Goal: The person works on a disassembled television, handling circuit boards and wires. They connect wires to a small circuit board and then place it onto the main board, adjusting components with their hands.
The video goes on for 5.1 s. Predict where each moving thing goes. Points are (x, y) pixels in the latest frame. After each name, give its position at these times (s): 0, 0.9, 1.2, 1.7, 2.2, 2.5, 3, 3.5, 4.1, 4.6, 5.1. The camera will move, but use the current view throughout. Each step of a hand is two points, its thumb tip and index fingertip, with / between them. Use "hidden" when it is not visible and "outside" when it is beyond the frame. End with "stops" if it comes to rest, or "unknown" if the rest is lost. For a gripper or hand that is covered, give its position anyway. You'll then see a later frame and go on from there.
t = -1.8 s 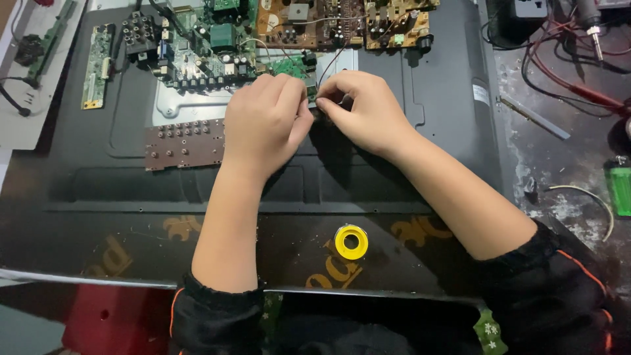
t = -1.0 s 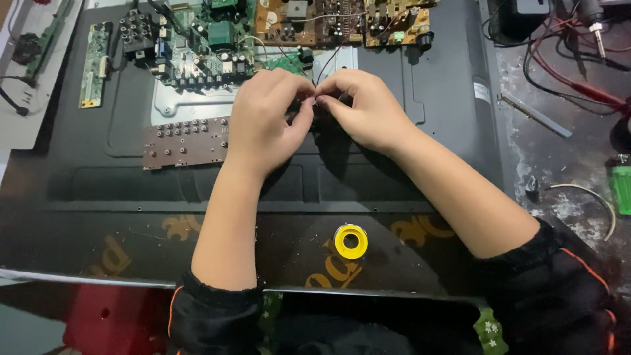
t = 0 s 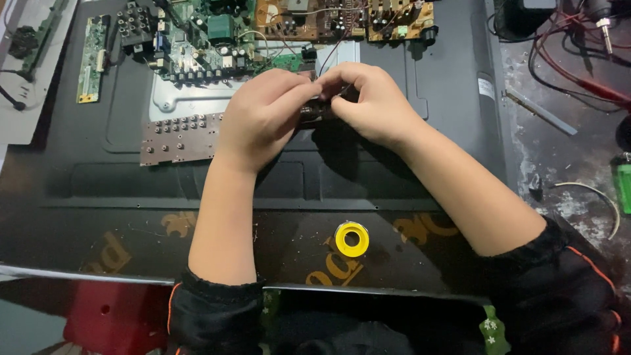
left hand: (302, 91)/(316, 88) (309, 92)/(308, 94) (306, 94)/(303, 96) (302, 90)/(308, 92) (299, 96)/(304, 94) (298, 93)/(310, 98) (309, 93)/(312, 96) (311, 92)/(311, 97) (317, 95)/(324, 88) (315, 95)/(315, 95) (312, 90)/(306, 106)
right hand: (341, 102)/(315, 93) (351, 100)/(315, 95) (328, 103)/(313, 94) (323, 98)/(313, 94) (323, 98)/(312, 97) (324, 97)/(311, 95) (326, 97)/(314, 90) (323, 98)/(314, 92) (333, 94)/(326, 98) (328, 90)/(326, 97) (330, 89)/(325, 95)

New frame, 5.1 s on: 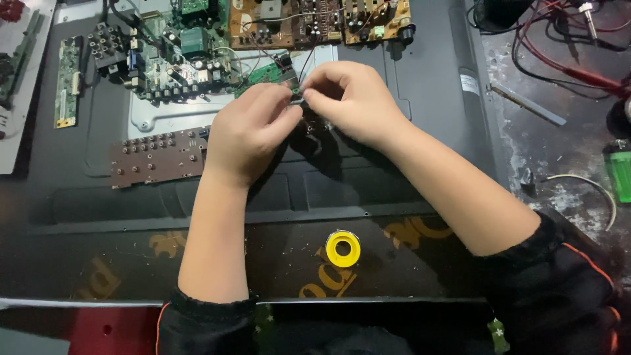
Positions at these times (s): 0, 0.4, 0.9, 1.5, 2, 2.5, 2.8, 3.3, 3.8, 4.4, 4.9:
left hand: (289, 98)/(284, 114) (288, 98)/(300, 106) (291, 94)/(297, 109) (292, 102)/(292, 107) (290, 100)/(291, 103) (288, 98)/(289, 105) (289, 99)/(290, 104) (291, 101)/(290, 103) (294, 99)/(295, 103) (298, 103)/(297, 104) (302, 106)/(296, 105)
right hand: (308, 95)/(303, 101) (304, 94)/(299, 93) (307, 90)/(303, 94) (304, 96)/(298, 98) (327, 93)/(307, 102) (317, 95)/(303, 102) (310, 97)/(302, 102) (303, 93)/(302, 102) (301, 95)/(301, 97) (302, 96)/(294, 104) (301, 100)/(305, 88)

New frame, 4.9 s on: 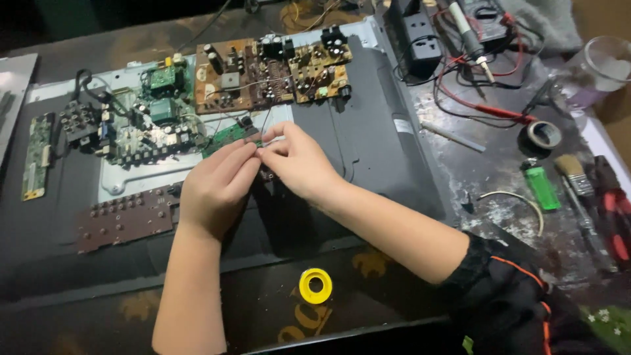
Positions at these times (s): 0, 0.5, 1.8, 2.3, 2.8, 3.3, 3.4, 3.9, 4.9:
small green circuit board: (230, 136) (235, 138) (234, 137) (225, 137) (216, 143) stops
right hand: (263, 154)/(266, 142) (265, 153)/(275, 144) (268, 148)/(271, 150) (265, 150)/(272, 150) (263, 160)/(273, 154) (272, 161)/(280, 160) (270, 159)/(276, 157) (261, 144)/(260, 149) (267, 149)/(266, 157)

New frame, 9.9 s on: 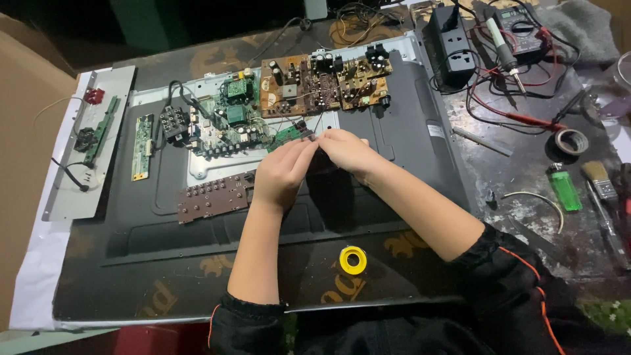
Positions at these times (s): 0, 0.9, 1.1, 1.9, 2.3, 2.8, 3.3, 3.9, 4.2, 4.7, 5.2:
right hand: (322, 141)/(315, 150) (319, 139)/(316, 150) (317, 139)/(316, 150) (319, 152)/(316, 150) (319, 153)/(318, 149) (317, 152)/(317, 147) (316, 154)/(317, 147) (321, 152)/(319, 145) (322, 150)/(318, 144) (326, 151)/(321, 146) (327, 150)/(321, 154)

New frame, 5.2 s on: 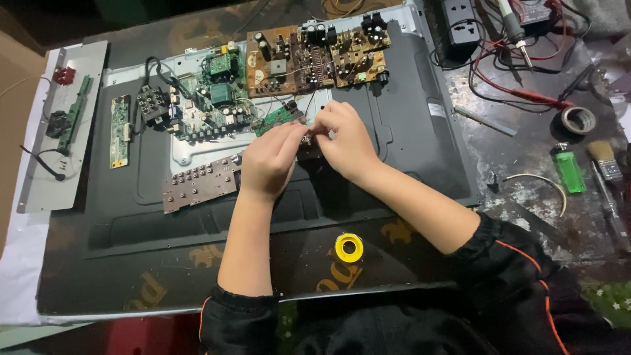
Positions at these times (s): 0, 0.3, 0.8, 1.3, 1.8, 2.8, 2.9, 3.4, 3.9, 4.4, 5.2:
long brown button circuit board: (233, 177) (233, 177) (233, 177) (232, 179) (229, 181) (206, 185) (206, 185) (206, 185) (218, 185) stops
left hand: (298, 133)/(307, 127) (297, 133)/(307, 127) (301, 132)/(307, 128) (297, 136)/(305, 131) (294, 139)/(301, 142) (260, 144)/(256, 138) (259, 143)/(255, 134) (261, 141)/(256, 133) (281, 149)/(283, 151) (282, 149)/(286, 159) (271, 145)/(286, 151)
right hand: (321, 132)/(314, 136) (318, 131)/(316, 136) (326, 141)/(315, 138) (322, 146)/(318, 139) (319, 157)/(315, 141) (306, 143)/(299, 126) (307, 141)/(298, 127) (305, 140)/(293, 126) (323, 128)/(301, 129) (324, 131)/(302, 139) (320, 131)/(299, 126)

